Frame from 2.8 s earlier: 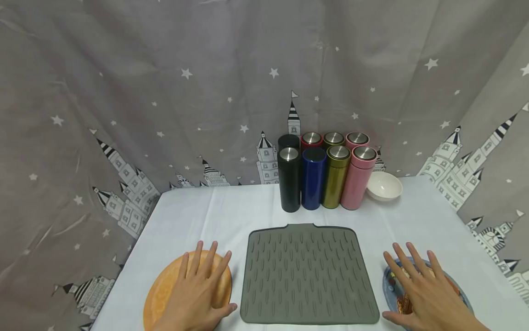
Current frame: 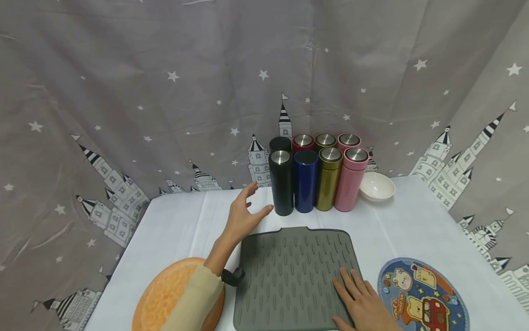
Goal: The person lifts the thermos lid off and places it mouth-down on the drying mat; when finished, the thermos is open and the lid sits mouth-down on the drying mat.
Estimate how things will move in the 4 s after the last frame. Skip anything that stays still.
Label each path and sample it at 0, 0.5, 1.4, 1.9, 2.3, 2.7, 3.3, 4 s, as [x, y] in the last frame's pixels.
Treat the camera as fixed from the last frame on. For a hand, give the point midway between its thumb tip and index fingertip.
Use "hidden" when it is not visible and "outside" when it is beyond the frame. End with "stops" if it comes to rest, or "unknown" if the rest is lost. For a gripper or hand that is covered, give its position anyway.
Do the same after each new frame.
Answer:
black thermos body: [282, 188] [282, 188] [282, 191] [282, 195] [275, 195] [270, 209] [268, 232] [275, 246]
black lid with steel top: [280, 160] [280, 160] [279, 163] [283, 172] [284, 174] [297, 190] [304, 219] [326, 243]
left hand: [255, 193] [263, 186] [272, 180] [276, 184] [271, 187] [275, 201] [275, 225] [284, 244]
right hand: [320, 296] [320, 296] [320, 295] [320, 295] [320, 294] [320, 295] [321, 264] [300, 235]

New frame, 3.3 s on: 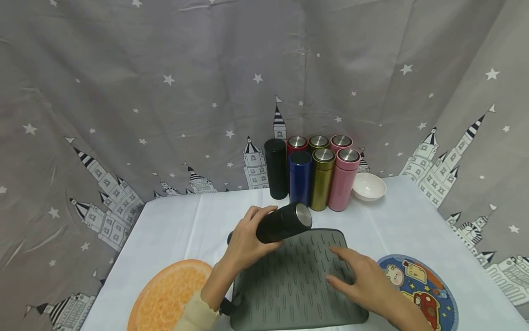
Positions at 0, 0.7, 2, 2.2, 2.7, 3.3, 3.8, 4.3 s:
black thermos body: [264, 231] [271, 244] [268, 247] [268, 247] [271, 251] [267, 246] stops
black lid with steel top: [298, 217] [320, 239] [312, 243] [311, 244] [313, 248] [317, 239] stops
left hand: [271, 225] [279, 242] [279, 245] [280, 246] [280, 251] [278, 244] stops
right hand: [316, 261] [296, 232] [292, 243] [292, 245] [293, 255] [294, 234] [295, 235] [296, 240]

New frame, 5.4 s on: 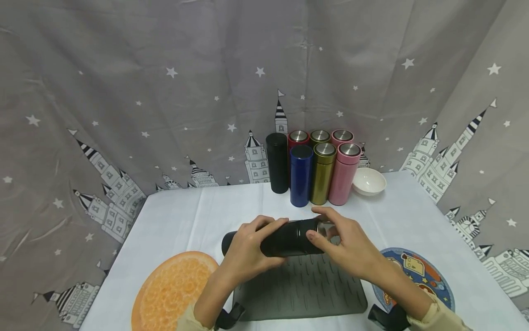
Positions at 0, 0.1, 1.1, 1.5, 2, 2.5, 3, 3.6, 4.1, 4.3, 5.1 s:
black thermos body: [267, 241] [267, 241] [265, 246] [259, 243] [260, 244] [259, 247] [253, 250] [223, 228] [196, 214] [186, 208] [156, 198]
black lid with steel top: [312, 234] [313, 235] [309, 240] [308, 232] [304, 235] [301, 239] [301, 237] [295, 237] [278, 240] [270, 240] [254, 241]
left hand: [278, 239] [278, 239] [276, 243] [271, 239] [270, 241] [269, 244] [260, 248] [223, 223] [192, 208] [180, 202] [149, 189]
right hand: [297, 222] [297, 223] [290, 242] [290, 225] [284, 232] [284, 243] [287, 239] [280, 239] [262, 242] [254, 241] [239, 239]

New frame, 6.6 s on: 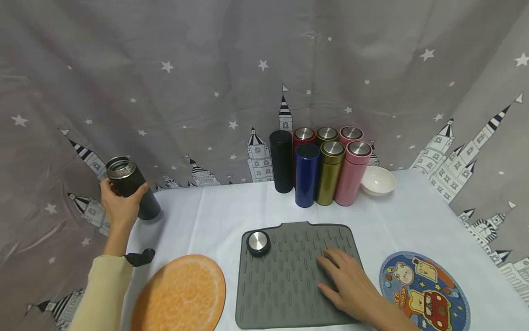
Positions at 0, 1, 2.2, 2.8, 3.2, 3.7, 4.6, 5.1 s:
left hand: [123, 179] [125, 174] [135, 191] [189, 165] [215, 160] [241, 160] [269, 158] [274, 156]
right hand: [307, 270] [324, 299] [329, 300] stops

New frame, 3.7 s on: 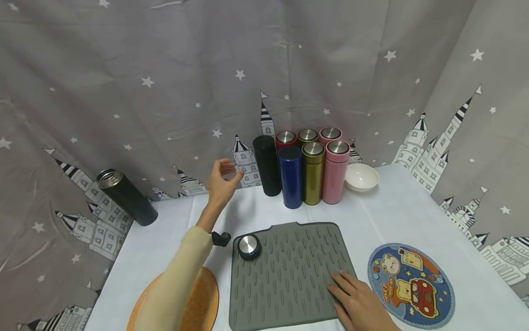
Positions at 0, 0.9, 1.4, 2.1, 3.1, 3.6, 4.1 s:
all-black thermos: [268, 165] [268, 165] [268, 166] [265, 169] [255, 182] [257, 202] [263, 234]
left hand: [227, 166] [254, 162] [260, 160] [259, 163] [252, 175] [255, 197] [266, 226]

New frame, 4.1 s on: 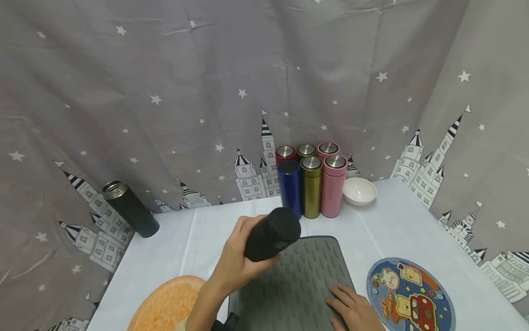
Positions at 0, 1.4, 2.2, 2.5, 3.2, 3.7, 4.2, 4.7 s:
all-black thermos: [262, 245] [274, 285] [267, 281] [266, 280] [262, 281] [266, 277] [271, 280] [273, 283]
left hand: [264, 236] [276, 282] [270, 277] [270, 275] [267, 279] [272, 273] [276, 277] [279, 282]
right hand: [316, 309] [277, 263] [274, 264] [274, 265] [270, 271] [270, 258] [274, 259] [271, 266]

